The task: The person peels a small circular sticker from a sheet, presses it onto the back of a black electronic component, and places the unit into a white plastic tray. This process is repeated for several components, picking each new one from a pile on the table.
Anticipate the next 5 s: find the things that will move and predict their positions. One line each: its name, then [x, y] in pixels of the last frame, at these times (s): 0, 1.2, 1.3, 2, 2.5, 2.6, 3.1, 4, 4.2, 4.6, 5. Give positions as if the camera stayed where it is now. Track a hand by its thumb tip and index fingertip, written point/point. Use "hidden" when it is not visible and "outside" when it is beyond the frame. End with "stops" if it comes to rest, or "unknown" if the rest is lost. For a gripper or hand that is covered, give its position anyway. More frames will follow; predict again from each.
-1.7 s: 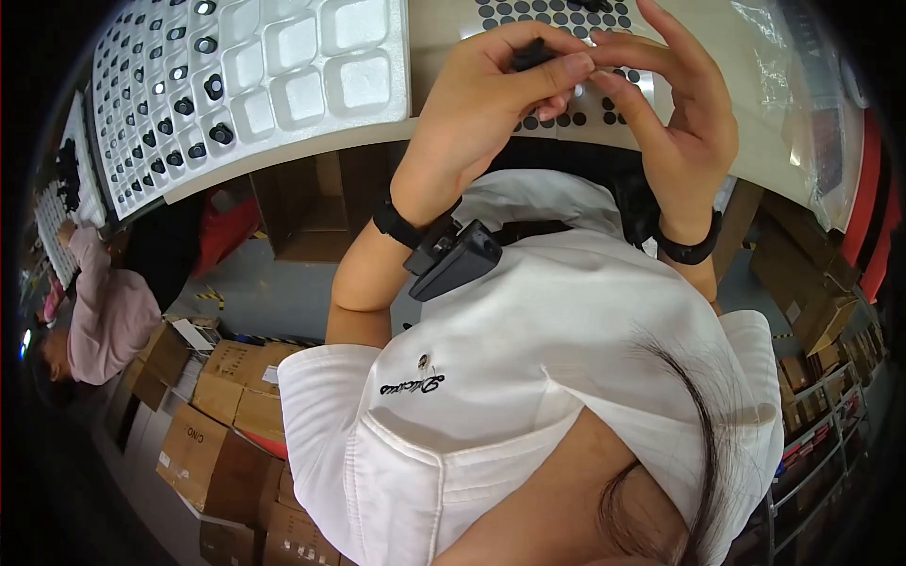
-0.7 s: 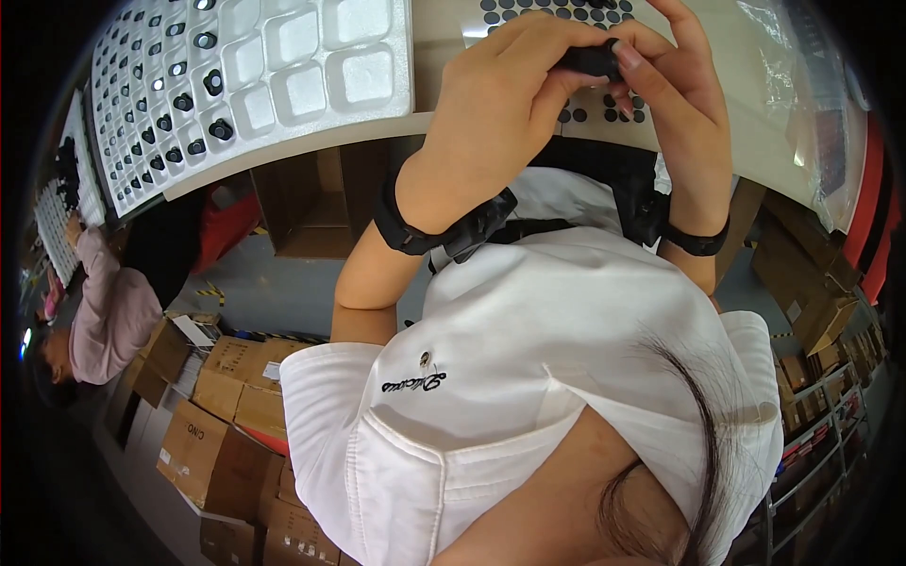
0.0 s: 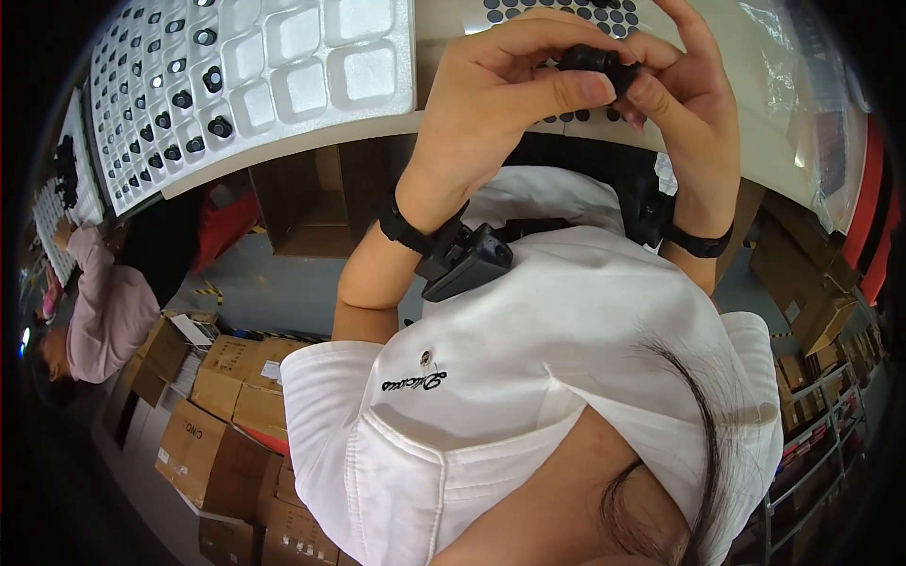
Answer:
sheet of black round stickers: [583, 25] [583, 25] [583, 25] [583, 25] [595, 70] [591, 73] [579, 24] [579, 24] [579, 24] [600, 68] [590, 26]
small stack of black oval components: [597, 68] [607, 65] [605, 65] [571, 50] [577, 50] [576, 50] [616, 87] [612, 77] [584, 64] [579, 52] [574, 40]
left hand: [604, 109]/[635, 74] [593, 68]/[620, 53] [595, 65]/[621, 54] [562, 42]/[586, 32] [569, 49]/[586, 35] [564, 48]/[581, 31] [606, 78]/[626, 59] [594, 77]/[613, 58] [581, 78]/[594, 59] [571, 65]/[590, 41] [569, 59]/[590, 31]
right hand: [675, 140]/[715, 13] [638, 78]/[660, 35] [634, 74]/[668, 15] [621, 56]/outside [621, 102]/[621, 95] [621, 108]/[622, 100] [649, 88]/[654, 81] [618, 73]/[634, 27] [640, 46]/[661, 13] [620, 129]/[623, 117] [638, 115]/[642, 107]

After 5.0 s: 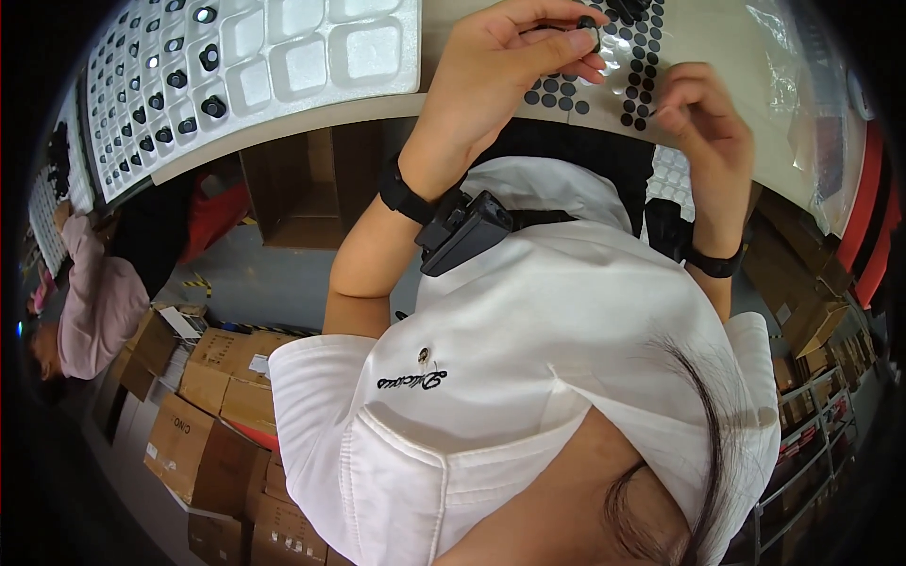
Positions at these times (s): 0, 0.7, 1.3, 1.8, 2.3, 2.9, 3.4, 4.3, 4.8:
sheet of black round stickers: [602, 59] [602, 59] [602, 59] [602, 59] [602, 59] [602, 59] [602, 59] [590, 7] [595, 15]
small stack of black oval components: [587, 33] [630, 79] [599, 61] outside hidden outside [601, 35] [609, 53] [655, 84]
left hand: [586, 50]/[607, 24] [607, 95]/[636, 77] [604, 62]/[620, 46] [474, 2]/outside unknown
right hand: [649, 111]/[653, 104] [640, 79]/[654, 79] [659, 94]/[656, 81] [642, 73]/[642, 71] [654, 73]/[653, 73] [660, 74]/[660, 68] [627, 54]/[627, 41] [621, 39]/[626, 35] [699, 100]/[705, 102]

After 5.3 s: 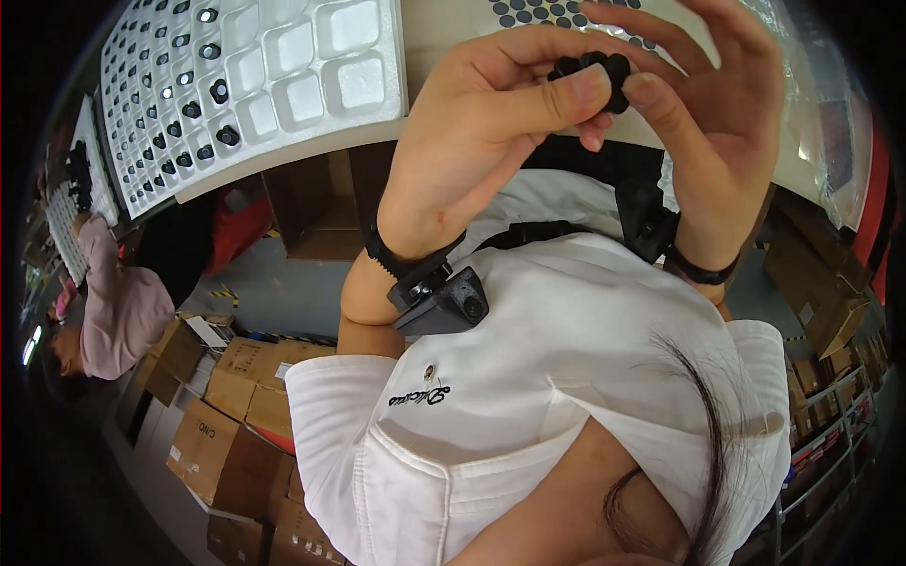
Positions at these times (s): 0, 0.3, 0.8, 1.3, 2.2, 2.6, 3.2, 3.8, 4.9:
small stack of black oval components: [600, 79] [579, 70] [550, 69] [564, 64] [589, 95] [594, 92] [557, 61] [595, 88] [594, 58]
left hand: [596, 71]/[621, 59] [563, 60]/[593, 60] [546, 62]/[558, 52] [548, 56]/[567, 45] [572, 146]/[606, 106] [567, 84]/[588, 57] [546, 55]/[567, 39] [570, 74]/[599, 62] [570, 63]/[591, 43]
right hand: [626, 71]/[641, 41] [600, 73]/[599, 18] [587, 52]/[586, 40] [624, 53]/[622, 55] [615, 81]/[635, 47] [597, 104]/[595, 56] [601, 75]/[596, 56] [640, 84]/[640, 79] [599, 63]/[604, 21]

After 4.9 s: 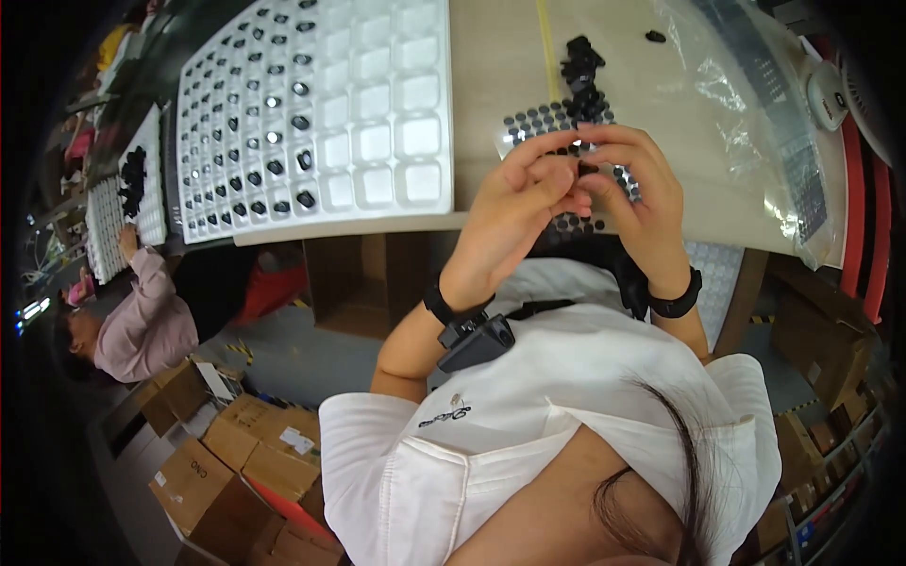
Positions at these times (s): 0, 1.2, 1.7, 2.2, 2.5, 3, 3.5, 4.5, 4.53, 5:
sheet of black round stickers: [563, 141] [571, 166] [572, 152] stops
long stack of black oval components: hidden outside outside outside outside [252, 9] [213, 35] [236, 34] [231, 32] [214, 76]
left hand: [568, 175]/[584, 157] [557, 242]/[578, 189] [473, 219]/[485, 144] outside outside [256, 11]/[252, 5] [212, 35]/[205, 34] [230, 31]/[223, 29] [229, 31]/[223, 28] [205, 68]/[199, 69]
right hand: [589, 172]/[591, 141] [586, 182]/[578, 140] [599, 210]/[596, 151] [578, 188]/[580, 138] [579, 186]/[580, 138] [584, 184]/[585, 137] [588, 184]/[588, 136] unknown

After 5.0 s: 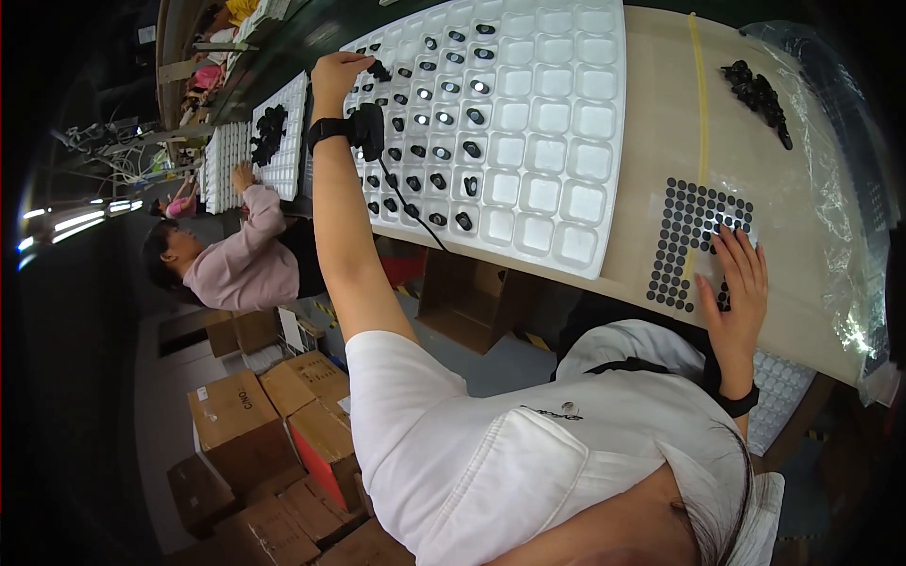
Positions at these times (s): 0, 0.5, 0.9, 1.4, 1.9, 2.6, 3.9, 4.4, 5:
long stack of black oval components: [378, 69] [376, 75] [364, 97] [377, 96] [416, 97] [664, 263] [660, 285] [674, 305] [678, 305]
left hand: [369, 59]/[361, 57] [363, 68]/[353, 65] [345, 95]/[335, 94] [352, 90]/[344, 90] [393, 90]/[395, 77] [643, 180]/[698, 189] [665, 253]/[683, 273] [684, 271]/[712, 289] [694, 271]/[724, 282]

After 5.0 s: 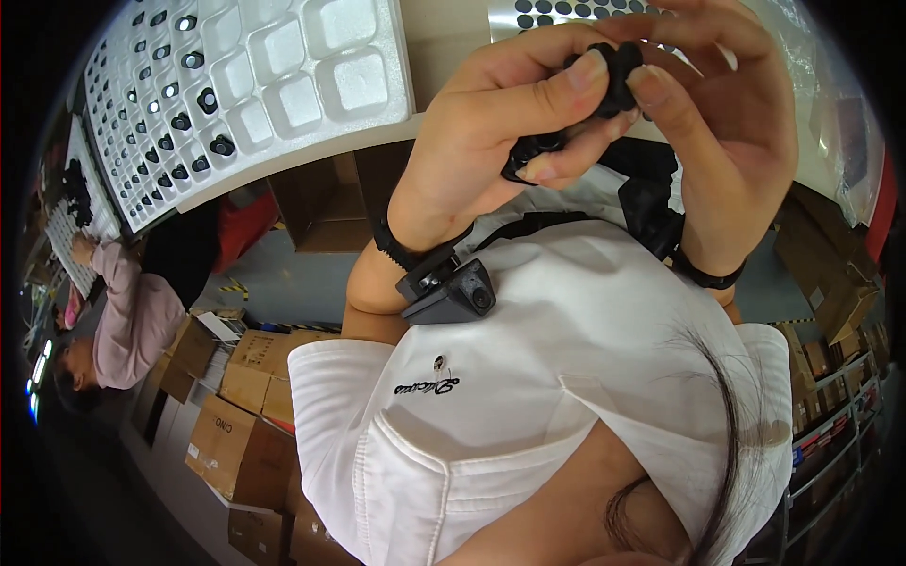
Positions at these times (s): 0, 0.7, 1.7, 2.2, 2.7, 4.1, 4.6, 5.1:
long stack of black oval components: [578, 113] [531, 98] [573, 109] [592, 105] [555, 119] [555, 117] [589, 96] [590, 98]
left hand: [588, 43]/[654, 60] [527, 40]/[572, 75] [574, 67]/[609, 70] [584, 113]/[622, 86] [574, 76]/[600, 74] [574, 66]/[609, 64] [589, 90]/[614, 85] [572, 81]/[593, 84]
right hand: [625, 75]/[642, 48] [615, 30]/outside [625, 73]/[633, 70] [622, 85]/[636, 65] [609, 29]/outside [578, 139]/outside [634, 121]/[655, 96] [630, 104]/[637, 88]

